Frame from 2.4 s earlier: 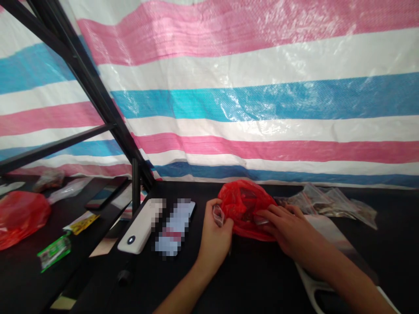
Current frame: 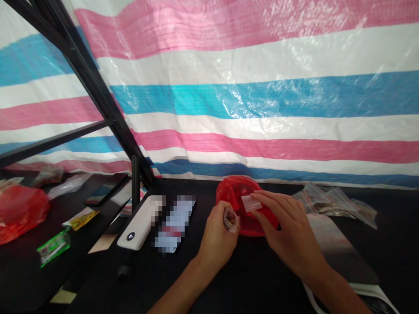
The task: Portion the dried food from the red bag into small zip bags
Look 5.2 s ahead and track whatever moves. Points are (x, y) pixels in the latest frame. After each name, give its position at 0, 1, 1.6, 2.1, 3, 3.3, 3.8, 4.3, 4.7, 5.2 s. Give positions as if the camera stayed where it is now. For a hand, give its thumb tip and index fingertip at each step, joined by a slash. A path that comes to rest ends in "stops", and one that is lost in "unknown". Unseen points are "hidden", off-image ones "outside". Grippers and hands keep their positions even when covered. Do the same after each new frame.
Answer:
red plastic bag of dried food: (241, 202) (242, 211) (249, 218) (244, 218) (244, 208) (242, 206) (238, 205) (246, 204) (243, 200) (245, 216)
small clear plastic cup: (251, 203) (249, 209) (255, 209) (249, 215) (257, 210) (255, 204) (246, 208) (247, 216) (246, 210) (237, 218)
small clear zip bag: (230, 220) (218, 213) (218, 212) (217, 225) (222, 223) (243, 236) (233, 226) (226, 220) (226, 217) (238, 228)
left hand: (236, 216)/(236, 215) (221, 217)/(222, 212) (225, 214)/(222, 210) (222, 215)/(220, 210) (231, 220)/(222, 215) (245, 236)/(240, 232) (243, 229)/(235, 221) (236, 227)/(228, 217) (237, 218)/(229, 213) (250, 224)/(244, 217)
right hand: (258, 209)/(248, 197) (252, 212)/(250, 206) (258, 214)/(255, 206) (252, 218)/(246, 209) (265, 215)/(259, 208) (261, 210)/(256, 205) (253, 214)/(246, 209) (254, 221)/(247, 212) (254, 212)/(248, 205) (258, 222)/(235, 216)

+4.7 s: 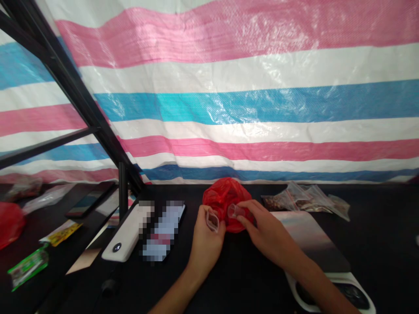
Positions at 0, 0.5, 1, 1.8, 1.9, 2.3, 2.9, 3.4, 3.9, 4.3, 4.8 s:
red plastic bag of dried food: (227, 202) (224, 218) stops
small clear plastic cup: (234, 212) (225, 221) (237, 217) (232, 220) (232, 220) (230, 222) (230, 222) (230, 222) hidden hidden hidden
small clear zip bag: (212, 221) (224, 230) (207, 226) (307, 246) (308, 246) (310, 244) (310, 244) (306, 241) (240, 221) (235, 229) (234, 228)
left hand: (225, 221)/(217, 217) (237, 226)/(231, 220) (221, 217)/(210, 213) (235, 231)/(241, 227) (236, 233)/(243, 235) (246, 257)/(262, 263) (245, 256)/(260, 266) (243, 256)/(258, 266) (231, 217)/(236, 212) (228, 215)/(234, 216) (228, 214)/(234, 219)
right hand: (241, 214)/(236, 208) (243, 223)/(221, 219) (234, 228)/(225, 207) (291, 225)/(284, 226) (294, 223)/(282, 217) (302, 188)/(292, 186) (306, 184)/(297, 184) (289, 232)/(294, 229) (239, 219)/(234, 215) (237, 211)/(236, 215) (239, 212)/(237, 217)

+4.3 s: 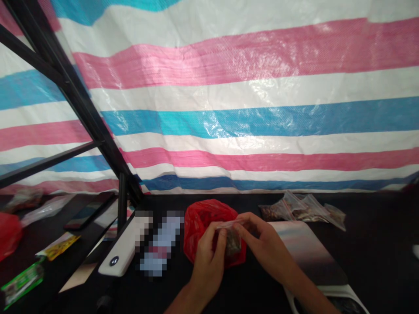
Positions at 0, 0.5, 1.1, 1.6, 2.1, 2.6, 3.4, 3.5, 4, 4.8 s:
red plastic bag of dried food: (211, 229) (211, 229) (211, 229) (211, 229) (225, 222) (227, 237) (236, 241) (235, 244) (233, 244) (232, 242)
small clear plastic cup: hidden hidden hidden hidden hidden (231, 232) (243, 233) (239, 231) (241, 237) (244, 247)
small clear zip bag: (230, 240) (229, 238) (229, 238) (236, 241) (255, 208) stops
left hand: (225, 225)/(231, 226) (224, 224)/(231, 229) (224, 224)/(229, 227) (231, 233)/(234, 240) (212, 228)/(216, 221) (215, 237)/(221, 244) (225, 242)/(233, 238) (226, 241)/(230, 241) (212, 256)/(223, 235) (234, 257)/(244, 238)
right hand: (234, 222)/(233, 225) (235, 222)/(233, 227) (233, 225)/(230, 227) (235, 228)/(232, 234) (266, 202)/(265, 193) (240, 232)/(232, 224) (247, 226)/(246, 230) (244, 225)/(240, 228) (258, 233)/(244, 231) (264, 212)/(257, 208)

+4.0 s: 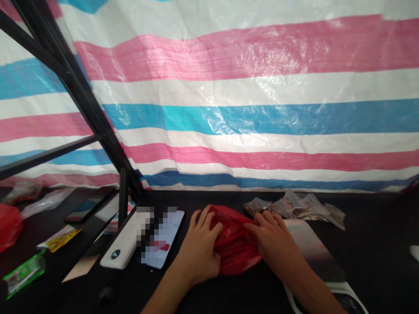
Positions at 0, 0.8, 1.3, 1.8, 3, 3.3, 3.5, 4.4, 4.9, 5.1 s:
small clear plastic cup: (241, 234) (243, 244) stops
small clear zip bag: (256, 207) (256, 207) (254, 205) (258, 191) (225, 216) (220, 220) (225, 215) (224, 218) (244, 204) (246, 204)
left hand: (213, 251)/(224, 232) (234, 252)/(244, 234) (226, 235)/(234, 236) (216, 222)/(224, 228) (221, 217)/(217, 228) (212, 215)/(211, 223) (210, 224)/(212, 213) (219, 231)/(220, 211) (207, 227)/(210, 208) (203, 225)/(204, 204)
right hand: (258, 230)/(244, 228) (265, 210)/(258, 206) (262, 196)/(257, 192) (257, 189)/(250, 179) (228, 207)/(223, 202) (227, 205)/(222, 195) (228, 207)/(223, 193) (231, 208)/(218, 197) (253, 192)/(249, 189) (274, 192)/(273, 189)

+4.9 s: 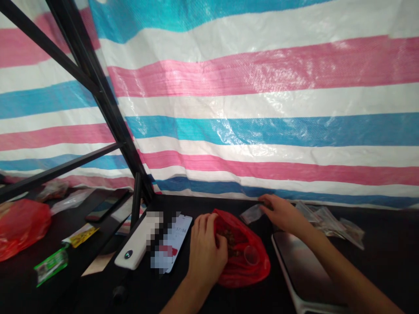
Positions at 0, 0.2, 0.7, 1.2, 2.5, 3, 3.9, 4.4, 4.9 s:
small clear zip bag: (285, 221) (285, 221) (285, 221) (277, 207) (233, 215) (231, 223) (228, 220) (251, 206) (260, 210)
left hand: (214, 235)/(218, 215) (210, 233)/(212, 212) (216, 232)/(222, 217) (229, 239)/(239, 233) (225, 218)/(231, 221) (231, 237)/(225, 213) (229, 234)/(225, 212) (219, 227)/(222, 216) (216, 228)/(220, 217)
right hand: (261, 202)/(257, 198) (283, 203)/(282, 200) (293, 211)/(282, 202) (275, 202)/(269, 191) (241, 204)/(236, 196) (234, 220)/(228, 205) (241, 212)/(233, 204) (265, 198)/(261, 197) unknown

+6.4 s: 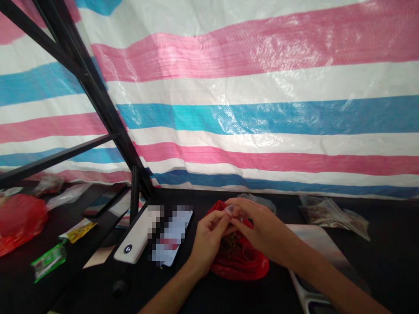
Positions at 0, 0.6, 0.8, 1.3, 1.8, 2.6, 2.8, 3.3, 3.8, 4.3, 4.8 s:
red plastic bag of dried food: (238, 249) (238, 249) (238, 249) (238, 249) (238, 249) (238, 249) (238, 249) (236, 241) (242, 235) stops
small clear zip bag: (230, 215) (236, 218) (234, 218) (234, 215) (231, 222) (232, 214) (235, 213) (272, 209) (277, 211) (283, 214) (283, 214)
small clear zip bag: (314, 210) (314, 210) (314, 210) (314, 210) (314, 210) (314, 210) (314, 210) (314, 210) (314, 210) (316, 208) (284, 189)
left hand: (233, 215)/(234, 219) (234, 218)/(233, 227) (230, 217)/(228, 226) (222, 230)/(222, 208) (234, 233)/(228, 207) (233, 228)/(229, 205) (233, 226)/(229, 205) (211, 222)/(209, 207) (208, 220)/(212, 207) (224, 238)/(238, 235) (234, 242)/(244, 244)
right hand: (234, 218)/(222, 204) (242, 215)/(231, 207) (241, 211)/(231, 202) (235, 211)/(231, 193) (236, 210)/(228, 200) (240, 212)/(229, 195) (248, 200)/(238, 192) (272, 199)/(270, 187) unknown

